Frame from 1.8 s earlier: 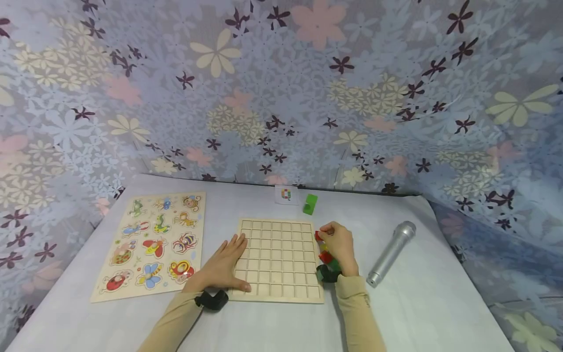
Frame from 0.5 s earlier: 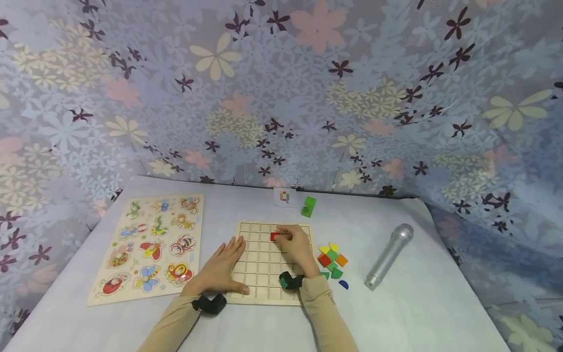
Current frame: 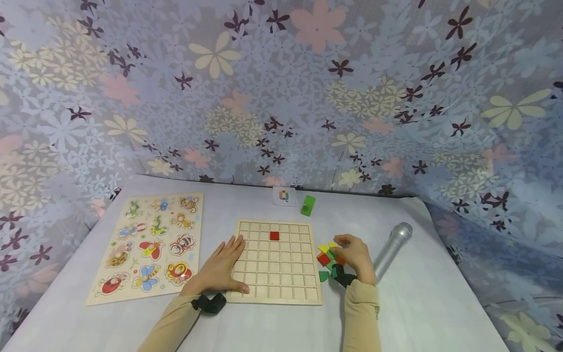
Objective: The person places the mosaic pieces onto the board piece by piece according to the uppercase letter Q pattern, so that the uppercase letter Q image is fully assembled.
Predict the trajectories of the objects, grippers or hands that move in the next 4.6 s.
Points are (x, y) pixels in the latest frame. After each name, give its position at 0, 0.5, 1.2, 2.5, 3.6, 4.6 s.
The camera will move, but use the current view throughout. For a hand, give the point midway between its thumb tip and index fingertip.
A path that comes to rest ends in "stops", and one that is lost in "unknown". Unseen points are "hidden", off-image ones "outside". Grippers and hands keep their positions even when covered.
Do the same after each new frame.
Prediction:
yellow quarter-circle tile: (333, 245) (333, 245) (331, 245) (330, 244) (285, 235) (284, 236)
right hand: (339, 241) (337, 246) (336, 244) (335, 243) (293, 233) (328, 233)

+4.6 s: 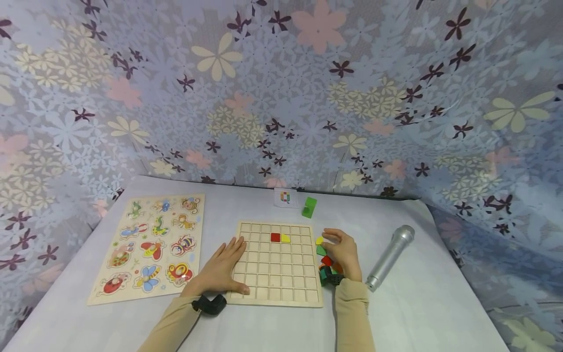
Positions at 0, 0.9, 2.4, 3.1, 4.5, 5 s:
yellow quarter-circle tile: (319, 241) (305, 231) (266, 237) stops
green square tile: (321, 251) (321, 251) (321, 251) (325, 246) (286, 248) (286, 248)
right hand: (329, 235) (316, 228) (326, 236) (328, 242) (297, 238) (330, 244)

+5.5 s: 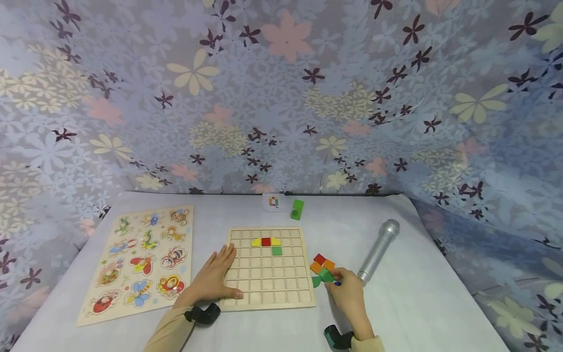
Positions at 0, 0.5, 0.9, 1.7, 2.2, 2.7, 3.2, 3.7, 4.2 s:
green square tile: (328, 278) (317, 258) (320, 256) (276, 260) stops
green quarter-circle tile: (323, 273) (323, 273) (323, 273) (323, 273) (323, 273) (323, 273) (301, 259) (307, 258) (287, 261)
right hand: (335, 276) (326, 259) (329, 257) (285, 253) (292, 250) (319, 255) (316, 258) (318, 257) (299, 257)

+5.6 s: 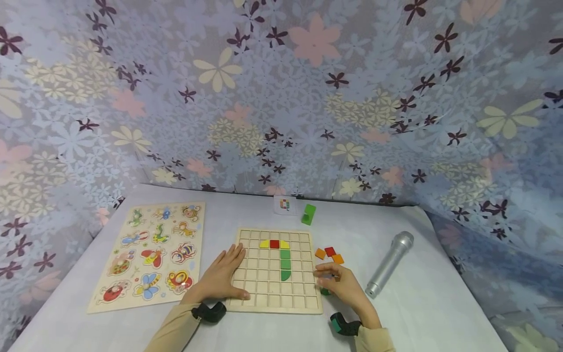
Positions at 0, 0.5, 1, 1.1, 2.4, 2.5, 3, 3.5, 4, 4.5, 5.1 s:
green quarter-circle tile: (325, 290) (326, 287) (323, 264) (319, 258) (265, 274) stops
orange square tile: (338, 259) (338, 259) (338, 259) (338, 259) (338, 259) (338, 259) (338, 259) (337, 258) (336, 256) (311, 250) (265, 263)
right hand: (322, 272) (328, 282) (324, 265) (320, 258) (269, 269) (269, 269) (272, 266) (333, 245) (342, 252) (313, 247) (269, 259)

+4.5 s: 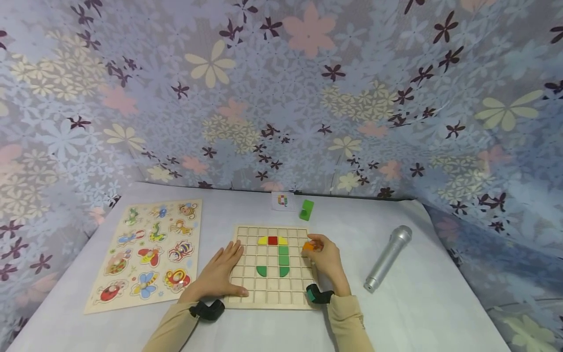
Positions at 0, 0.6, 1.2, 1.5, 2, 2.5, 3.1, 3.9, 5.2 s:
orange square tile: (310, 246) (263, 260) stops
orange square tile: (318, 249) (318, 249) (318, 249) (318, 249) (318, 249) (319, 249) (285, 240) (263, 250) (263, 250)
right hand: (312, 243) (267, 256) (279, 245) (318, 238) (329, 246) (325, 247) (295, 240) (278, 239) (329, 237)

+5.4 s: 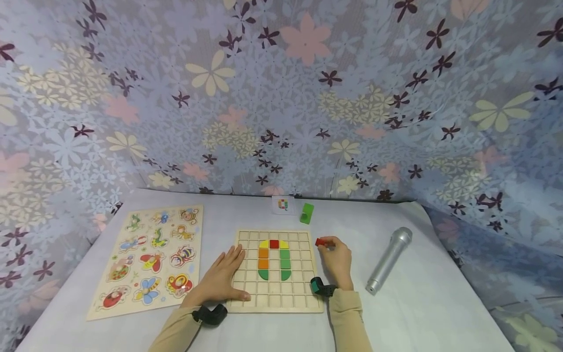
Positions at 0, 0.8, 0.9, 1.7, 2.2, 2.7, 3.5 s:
red square tile: (322, 242) (274, 267) (274, 269) (274, 275) stops
blue semicircle tile: (341, 269) (341, 269) (341, 269) (341, 269) (341, 269) (325, 258) (329, 256)
right hand: (327, 241) (283, 262) (281, 264) (291, 257) (343, 254) (327, 255) (334, 259)

